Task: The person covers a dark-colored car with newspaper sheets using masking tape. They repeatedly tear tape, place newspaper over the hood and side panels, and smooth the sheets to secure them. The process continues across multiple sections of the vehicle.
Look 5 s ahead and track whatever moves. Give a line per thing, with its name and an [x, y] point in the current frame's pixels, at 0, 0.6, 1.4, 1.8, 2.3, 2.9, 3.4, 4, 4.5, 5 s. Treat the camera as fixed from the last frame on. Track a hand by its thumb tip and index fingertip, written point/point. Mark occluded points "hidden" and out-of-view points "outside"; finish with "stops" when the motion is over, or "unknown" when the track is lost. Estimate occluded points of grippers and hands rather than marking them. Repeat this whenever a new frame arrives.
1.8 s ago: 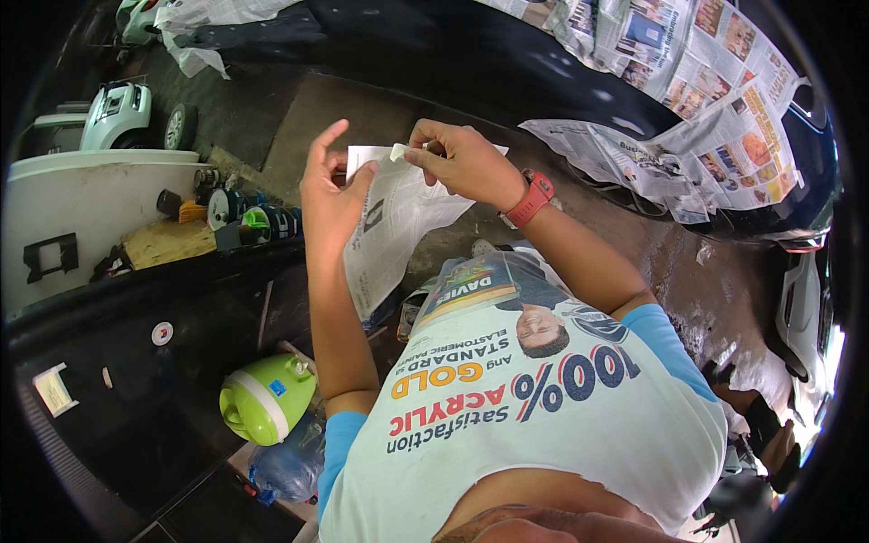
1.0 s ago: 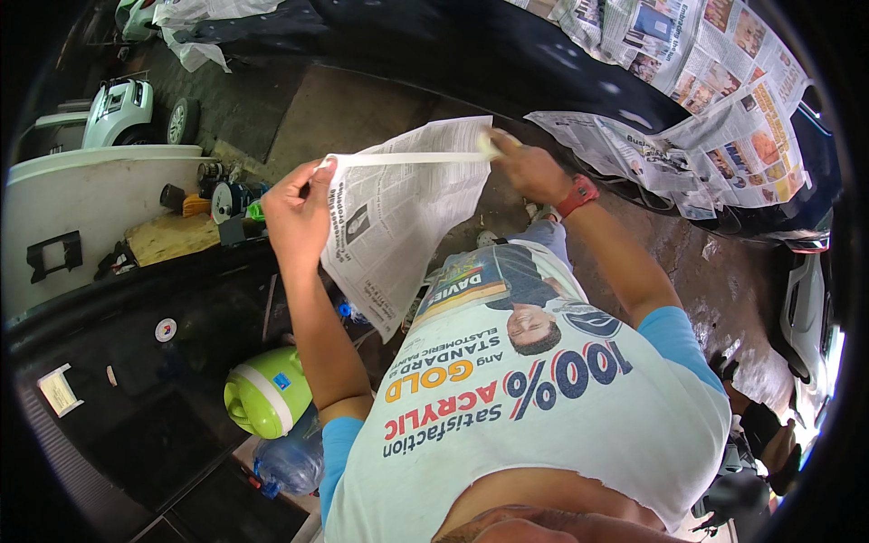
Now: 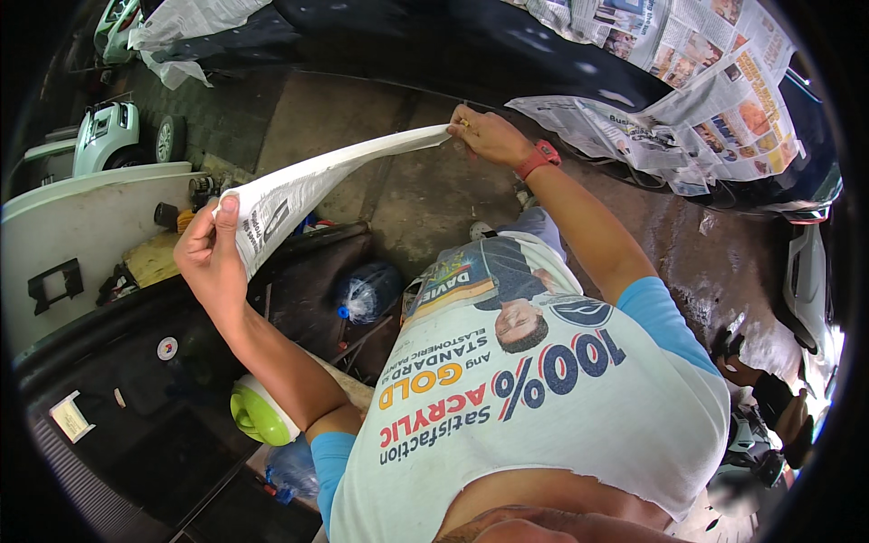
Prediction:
newspaper sheet with dense text and a dark picture: [319, 179] [348, 206] [321, 223] [332, 227] [372, 217] [507, 164] [424, 68] [476, 54] [457, 67] [463, 65]
masking tape roll: [458, 125] [431, 147] [468, 183] [494, 174] [546, 161] [679, 113] outside [402, 66] [379, 75] [347, 91]
left hand: [226, 200]/[232, 196] [383, 184]/[382, 176] [373, 213]/[372, 211] [407, 219]/[404, 217] [459, 227]/[471, 211] [483, 197]/[474, 159] [488, 97]/[492, 94] [556, 103]/[575, 103] [538, 103]/[526, 110] [456, 61]/[467, 78]
right hand: [450, 128]/[457, 130] [432, 177]/[408, 150] [459, 186]/[467, 184] [489, 177]/[494, 168] [525, 208]/[519, 173] [654, 117]/[660, 115] outside [426, 67]/[425, 69] [404, 70]/[402, 66] [371, 103]/[369, 99]

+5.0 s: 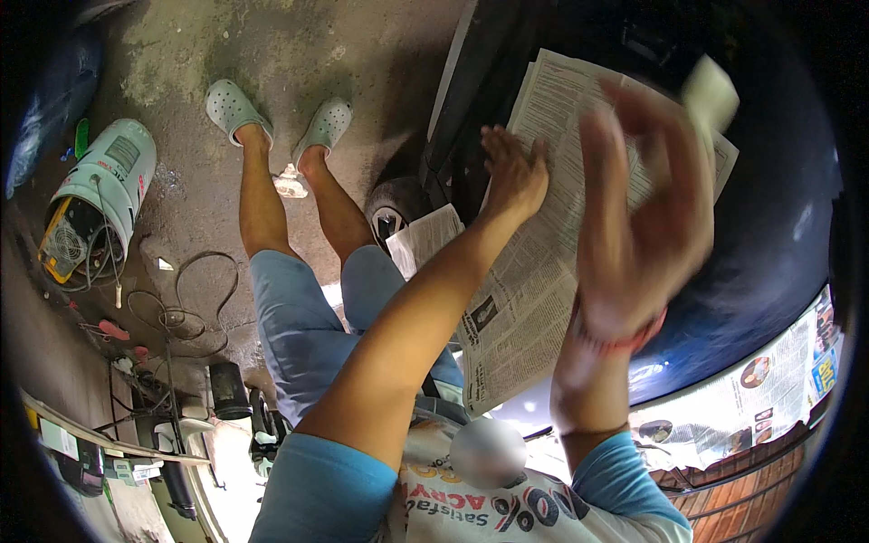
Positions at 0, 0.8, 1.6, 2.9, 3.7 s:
newspaper sheet with dense text and a dark picture: [557, 231] [586, 225] [586, 225] [438, 153] [447, 146]
masking tape roll: [710, 95] [591, 368] [362, 229] [359, 299] [358, 321]
left hand: [543, 144]/[496, 129] [400, 236]/[381, 216] [293, 169]/[300, 169] [448, 31]/[441, 17] [463, 12]/outside
right hand: [606, 121]/[614, 96] [516, 366]/[569, 334] [318, 261]/[324, 222] [347, 311]/[344, 305] [337, 326]/[336, 322]

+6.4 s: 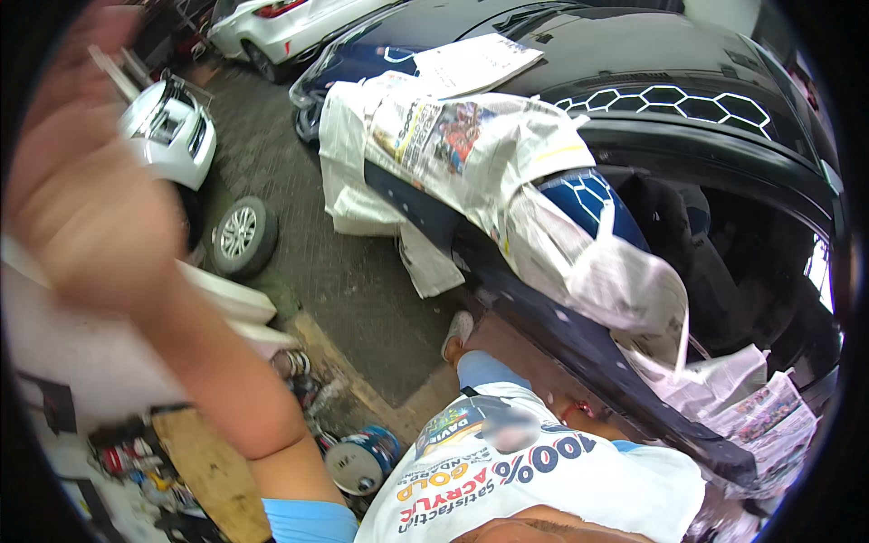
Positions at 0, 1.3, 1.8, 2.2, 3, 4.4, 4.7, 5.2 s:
masking tape roll: hidden [443, 331] [427, 118] [440, 60] [445, 10] [483, 17] [485, 14] [491, 15]
newspaper sheet with tables and QR code: [475, 62] [474, 43] outside outside outside [468, 11] stops
left hand: [204, 9]/outside [467, 15]/[466, 25] outside outside outside [415, 74]/[444, 27] [414, 79]/[436, 41] [415, 76]/[434, 48]
right hand: [544, 403]/[549, 390] [433, 328]/[454, 325] [401, 117]/[424, 100] [402, 69]/[426, 52] [407, 3]/outside outside/[489, 4] outside outside

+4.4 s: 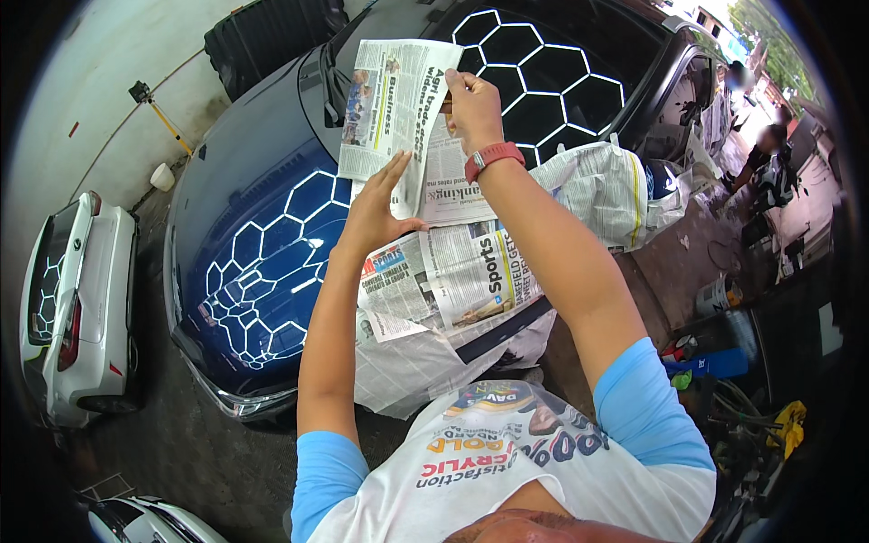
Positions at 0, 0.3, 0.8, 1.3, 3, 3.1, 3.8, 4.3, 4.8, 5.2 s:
masking tape roll: [449, 109] [453, 104] [463, 101] hidden [573, 66] [583, 53] [650, 9] outside hidden hidden
newspaper sheet with tables and QR code: [396, 115] [401, 119] [410, 117] [416, 111] [453, 30] [455, 48] [468, 75] [458, 145] [530, 171] [501, 137]
newspaper sheet with fine print: hidden hidden hidden hidden [252, 13] [256, 48] [275, 68] [265, 126] [302, 159] [295, 158]
left hand: [429, 229]/[410, 151] [434, 235]/[419, 175] [437, 230]/[424, 184] [411, 208]/[412, 194] unknown
right hand: [448, 73]/[439, 91] [453, 65]/[444, 78] [466, 60]/[456, 77] [451, 63]/[446, 78] [524, 41]/[558, 50] [558, 37]/[565, 42] outside outside outside [514, 40]/[504, 19]

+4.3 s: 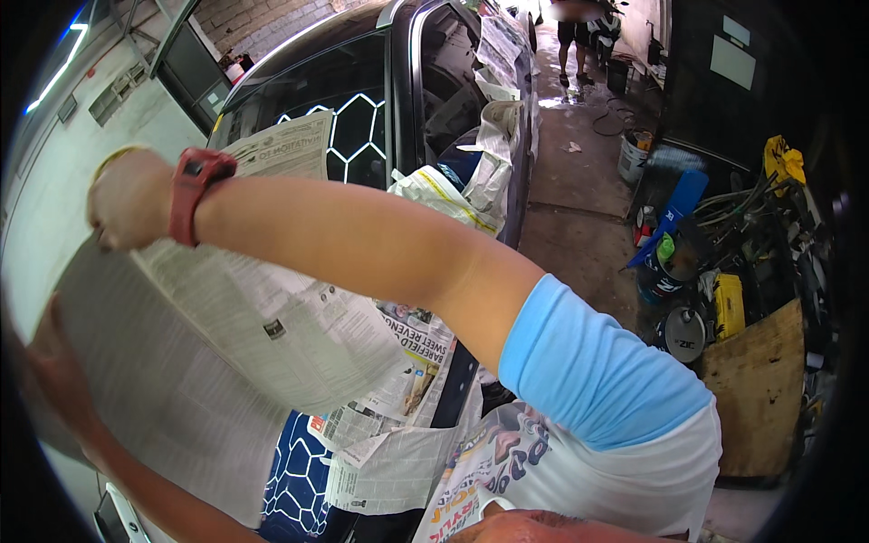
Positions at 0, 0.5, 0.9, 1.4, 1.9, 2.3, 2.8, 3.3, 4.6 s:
masking tape roll: [115, 166] hidden hidden hidden hidden hidden [640, 222] [666, 186] hidden
newspaper sheet with tables and QR code: [272, 319] [321, 296] [281, 296] [450, 257] [627, 238] [643, 245] [632, 221] [650, 254] [657, 279]
newspaper sheet with fine print: [170, 394] [204, 398] [202, 398] [216, 358] [257, 354] [264, 344] [282, 328] stops
left hand: [69, 294]/[49, 266] [77, 294]/[75, 286] [80, 295]/[87, 311] [107, 359]/[109, 363] [234, 387]/[237, 397] [293, 327]/[251, 321] [608, 289]/[600, 290] [629, 224]/[627, 222] [650, 243]/[649, 236]
right hand: [121, 236]/[121, 222] [101, 257]/[103, 239] [206, 262]/[207, 229] [557, 197]/[549, 198] [703, 303]/[696, 302] [693, 241]/[682, 239] [648, 188]/[638, 187] [654, 220]/[653, 203] [649, 254]/[645, 252]

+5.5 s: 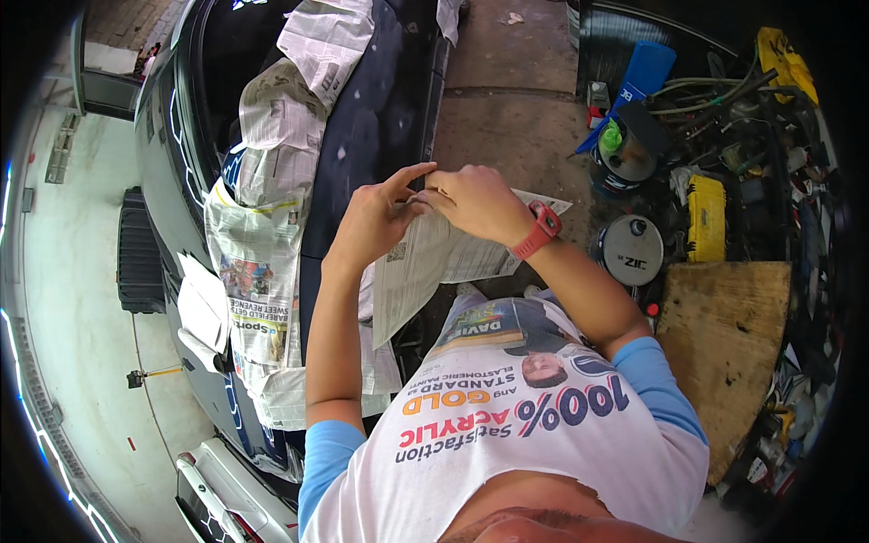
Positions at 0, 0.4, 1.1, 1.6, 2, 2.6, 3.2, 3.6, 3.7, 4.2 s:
masking tape roll: hidden [537, 246] [494, 208] [448, 171] [482, 129] [479, 138] [537, 176] [476, 230] [468, 231] [411, 263]
newspaper sheet with tables and QR code: [434, 258] [427, 255] [425, 269] [426, 266] [400, 262] [408, 257] [433, 284] [445, 293] [432, 308] [333, 313]
left hand: [424, 210]/[428, 163] [392, 196]/[402, 158] [349, 203]/[351, 157] [397, 209]/[393, 196] [364, 211]/[365, 208] [369, 233]/[368, 229] [386, 291]/[393, 275] [419, 316]/[413, 286] [399, 336]/[394, 316] [256, 281]/[259, 268]
right hand: [428, 203]/[435, 194] [532, 249]/[531, 215] [515, 205]/[519, 210] [421, 207]/[417, 195] [466, 166]/[436, 120] [450, 166]/[458, 158] [517, 192]/[526, 164] [462, 273]/[468, 268] [454, 274]/[460, 269] [387, 283]/[388, 284]

